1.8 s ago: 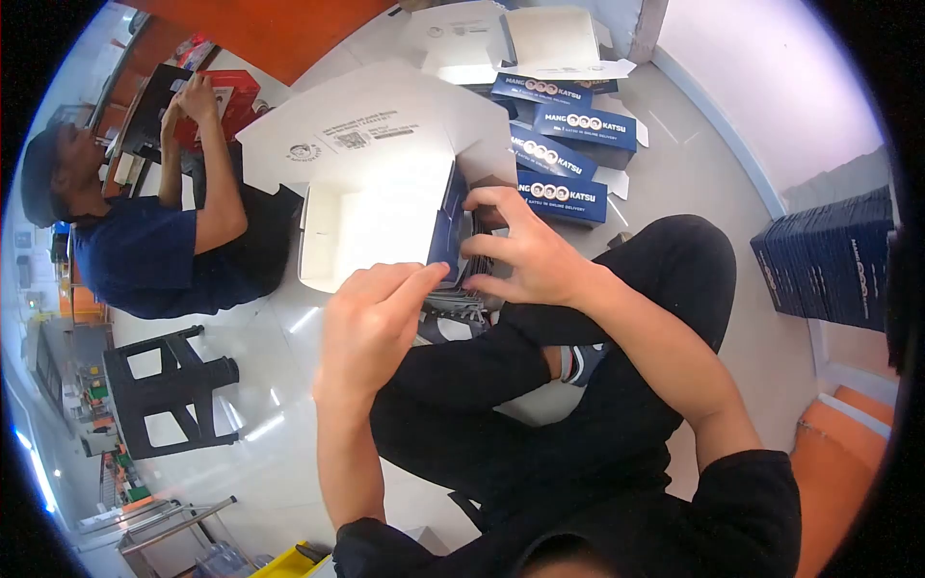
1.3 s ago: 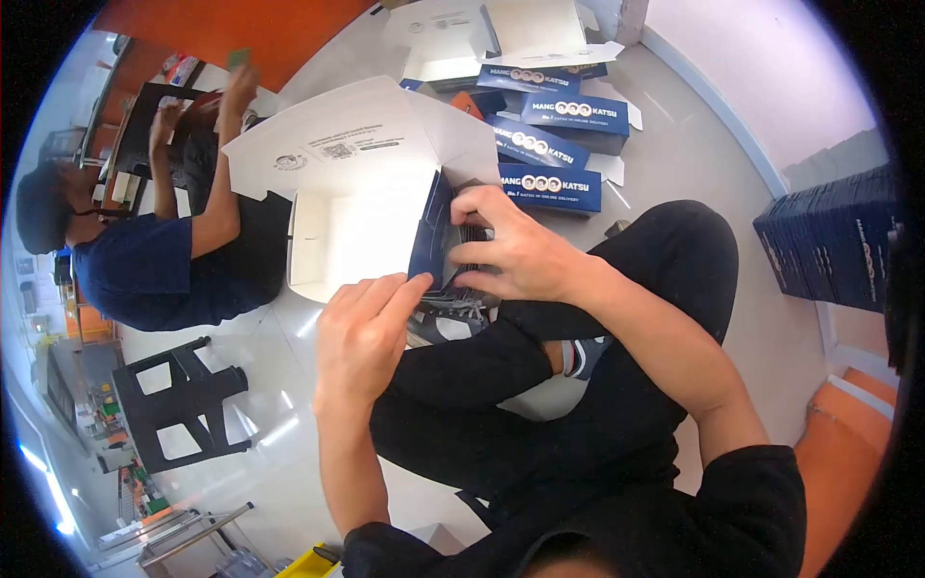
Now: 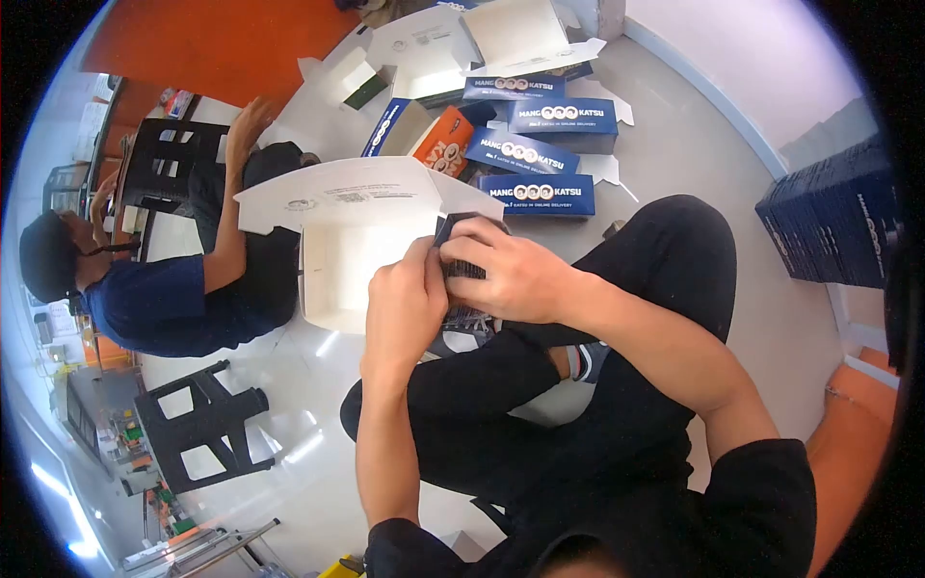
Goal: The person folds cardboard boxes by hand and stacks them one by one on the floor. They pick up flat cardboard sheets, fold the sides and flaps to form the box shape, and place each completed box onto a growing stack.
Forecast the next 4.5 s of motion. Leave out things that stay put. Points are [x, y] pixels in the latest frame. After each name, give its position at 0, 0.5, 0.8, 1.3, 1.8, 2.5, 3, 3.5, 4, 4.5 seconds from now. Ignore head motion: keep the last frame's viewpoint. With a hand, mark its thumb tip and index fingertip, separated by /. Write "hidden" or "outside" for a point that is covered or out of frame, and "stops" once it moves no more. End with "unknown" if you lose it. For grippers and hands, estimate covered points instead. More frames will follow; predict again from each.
stack of nested cardboard boxes: [376, 260] [379, 269] [387, 270] [449, 244] [452, 251] [468, 268] [446, 209] [492, 226] [399, 252] [391, 265]
left hand: [434, 253]/[435, 249] [309, 251]/[311, 235] [321, 263]/[323, 245] [398, 270]/[400, 241] [406, 266]/[397, 239] [424, 278]/[405, 248] [427, 282]/[419, 256] [423, 272]/[410, 244] [334, 289]/[331, 266] [331, 301]/[316, 274]
right hand: [464, 296]/[461, 281] [468, 299]/[463, 286] [491, 271]/[478, 256] [419, 243]/[417, 217] [389, 224]/[381, 204] [406, 233]/[404, 213] [402, 234]/[405, 223] [569, 126]/[577, 108] [434, 208]/[442, 186] [564, 181]/[567, 138]

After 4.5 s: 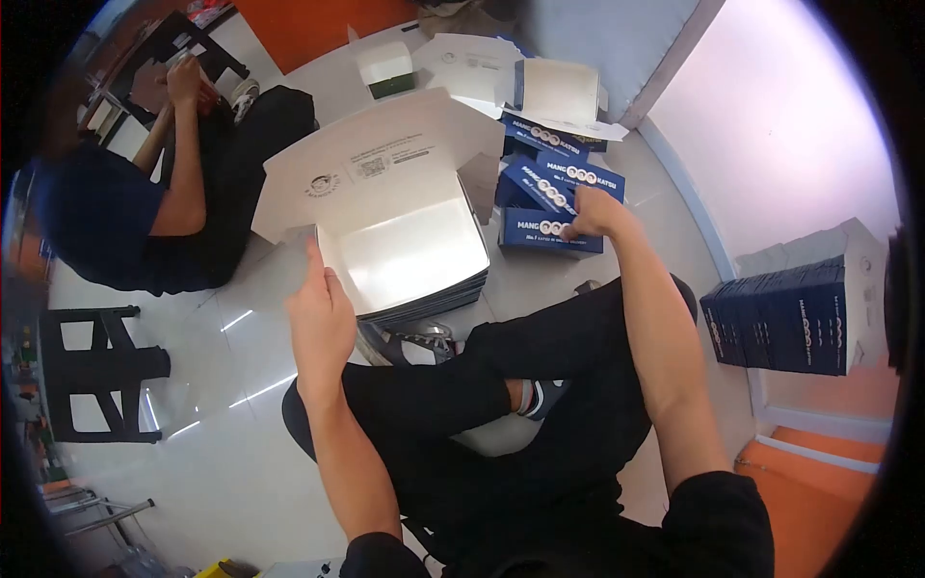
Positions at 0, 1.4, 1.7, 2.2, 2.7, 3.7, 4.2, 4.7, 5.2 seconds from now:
stack of nested cardboard boxes: [402, 253] [393, 300] [401, 296] [413, 295] [406, 295] [409, 292] [467, 272] [476, 273] [393, 232]
blue Mang Katsu box: [546, 188] [351, 223] [377, 202] [386, 204] [369, 218] [411, 191] [514, 160] [515, 185] hidden
left hand: [325, 268]/[313, 235] [308, 258]/[302, 241] [307, 225]/[310, 217] [262, 201]/[281, 215] [280, 215]/[294, 226] [303, 243]/[279, 222] [438, 253]/[476, 209] [455, 274]/[474, 236] [307, 216]/[282, 205]
right hand: [562, 233]/[574, 198] [453, 268]/[425, 260] [465, 253]/[479, 231] [470, 259]/[481, 242] [463, 251]/[481, 236] [443, 263]/[443, 230] [482, 231]/[476, 171] [489, 233]/[485, 218] [467, 215]/[482, 215]

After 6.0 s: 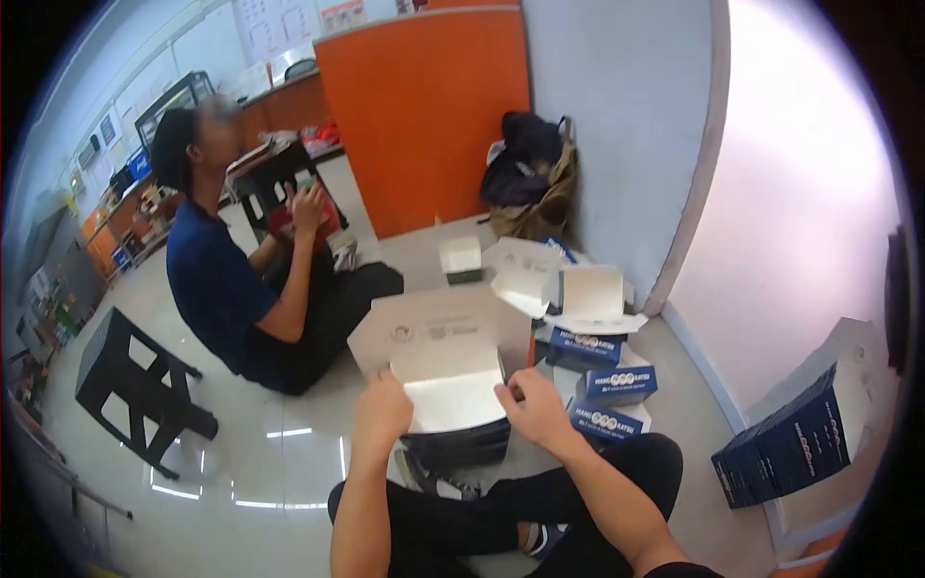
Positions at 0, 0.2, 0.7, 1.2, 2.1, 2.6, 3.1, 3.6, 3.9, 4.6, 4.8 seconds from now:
stack of nested cardboard boxes: [451, 412] [452, 415] [454, 411] [450, 410] [453, 434] [460, 431] [500, 428] [502, 425] [509, 428] [491, 392] [496, 401]
blue Mang Katsu box: [593, 293] [593, 293] [591, 291] [610, 285] [432, 367] [428, 371] [425, 376] [424, 363] [423, 372] [425, 376] [435, 375]
left hand: [394, 390]/[387, 381] [392, 393]/[386, 386] [397, 386]/[396, 389] [398, 389]/[395, 381] [366, 380]/[365, 353] [384, 387]/[385, 372] [503, 406]/[511, 367] [491, 392]/[503, 378] [503, 407]/[515, 391] [499, 422]/[509, 411] [512, 365]/[497, 363]
right hand: [500, 386]/[512, 392] [507, 385]/[513, 390] [578, 329]/[588, 329] [633, 288]/[631, 279] [569, 335]/[556, 274] [482, 403]/[489, 320] [517, 406]/[499, 349] [529, 400]/[513, 387] [526, 403]/[521, 398] stops

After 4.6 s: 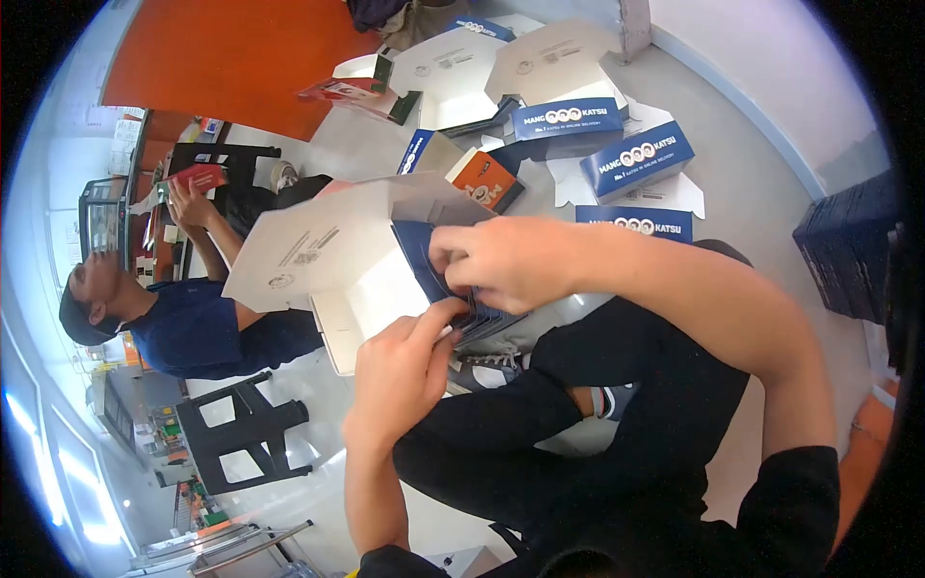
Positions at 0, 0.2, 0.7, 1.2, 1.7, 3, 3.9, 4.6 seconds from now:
stack of nested cardboard boxes: [419, 296] [433, 303] [415, 303] [425, 306] [398, 314] [399, 311] [392, 332] [376, 372]
blue Mang Katsu box: [568, 123] [568, 123] [568, 123] [568, 123] [568, 123] [553, 115] [279, 192] [334, 314]
left hand: [449, 331]/[455, 309] [408, 259]/[398, 259] [406, 239]/[398, 264] [406, 237]/[415, 272] [309, 303]/[306, 293] [320, 331]/[327, 304] [315, 340]/[318, 315] [294, 358]/[310, 324]
right hand: [483, 295]/[471, 287] [481, 293]/[467, 287] [464, 291]/[453, 276] [475, 282]/[462, 276] [454, 264]/[416, 249] [562, 83]/[581, 88] [427, 240]/[384, 240] [398, 317]/[371, 318]

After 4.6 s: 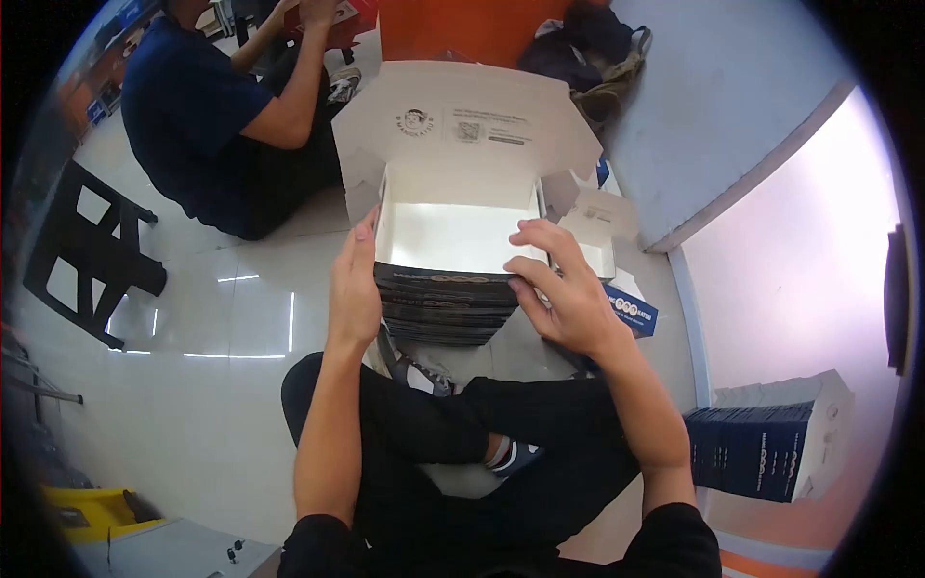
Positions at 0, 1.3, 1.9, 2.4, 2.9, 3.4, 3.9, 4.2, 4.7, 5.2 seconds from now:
stack of nested cardboard boxes: [448, 306] [522, 314] [534, 305] [535, 314] [475, 285] [481, 292] [453, 286] [455, 280] [448, 311] [440, 306]
blue Mang Katsu box: [460, 231] [484, 227] [487, 219] [483, 233] [446, 226] [454, 246] hidden hidden hidden hidden
blue Mang Katsu box: [616, 309] [616, 309] [616, 309] [616, 309] [616, 309] [616, 309] [622, 309] [683, 323] [473, 220] [448, 221]
left hand: [366, 224]/[380, 212] [506, 273]/[526, 248] [535, 267]/[552, 256] [526, 299]/[536, 288] [387, 202]/[387, 178] [395, 217]/[395, 196] [385, 219]/[379, 196] [390, 228]/[375, 203] [377, 236]/[381, 212] [360, 239]/[369, 218]
right hand: [518, 281]/[517, 264] [515, 283]/[536, 224] [541, 269]/[537, 252] [549, 290]/[544, 278] [540, 252]/[539, 262] [541, 271]/[537, 278] [640, 312]/[643, 304] [717, 327]/[726, 328] [545, 292]/[542, 281] [510, 270]/[508, 256]

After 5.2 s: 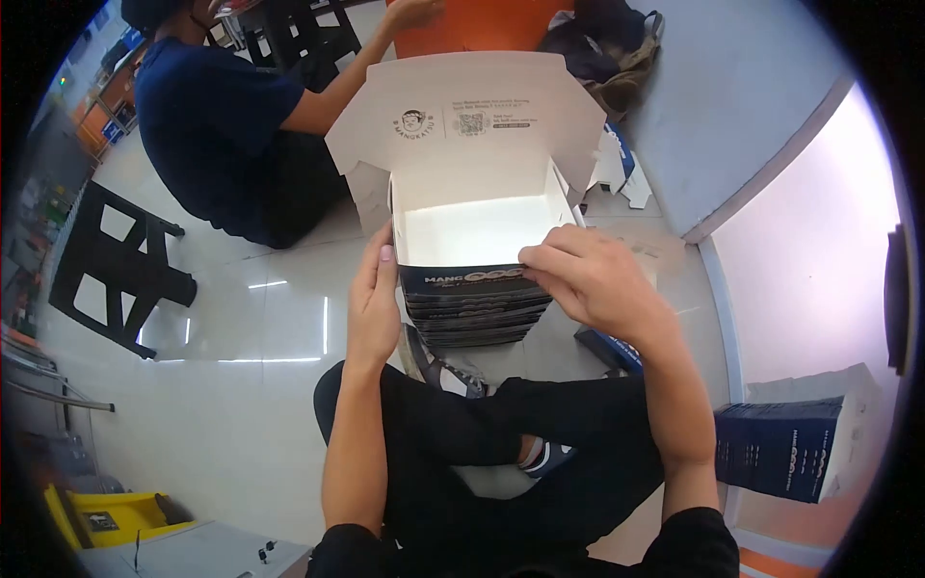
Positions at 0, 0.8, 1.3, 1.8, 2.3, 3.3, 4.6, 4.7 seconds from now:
stack of nested cardboard boxes: [470, 311] [532, 310] [538, 298] [556, 310] [531, 296] [537, 296] [487, 284] [482, 281]
blue Mang Katsu box: [474, 224] [513, 220] [515, 210] [526, 230] [542, 247] [539, 258] hidden hidden
blue Mang Katsu box: [632, 247] [632, 247] [632, 247] [632, 247] [632, 247] [632, 247] [618, 283] [621, 265]
left hand: [386, 247]/[394, 225] [501, 282]/[586, 239] [506, 266]/[577, 220] [523, 296]/[577, 261] [542, 199]/[574, 195] [563, 229]/[572, 225] [404, 225]/[403, 203] [397, 227]/[401, 210]
right hand: [538, 273]/[535, 259] [551, 279]/[561, 203] [548, 248]/[542, 206] [571, 246]/[564, 241] [573, 258]/[569, 246] [579, 243]/[578, 233] [635, 319]/[629, 307] [640, 298]/[640, 288]

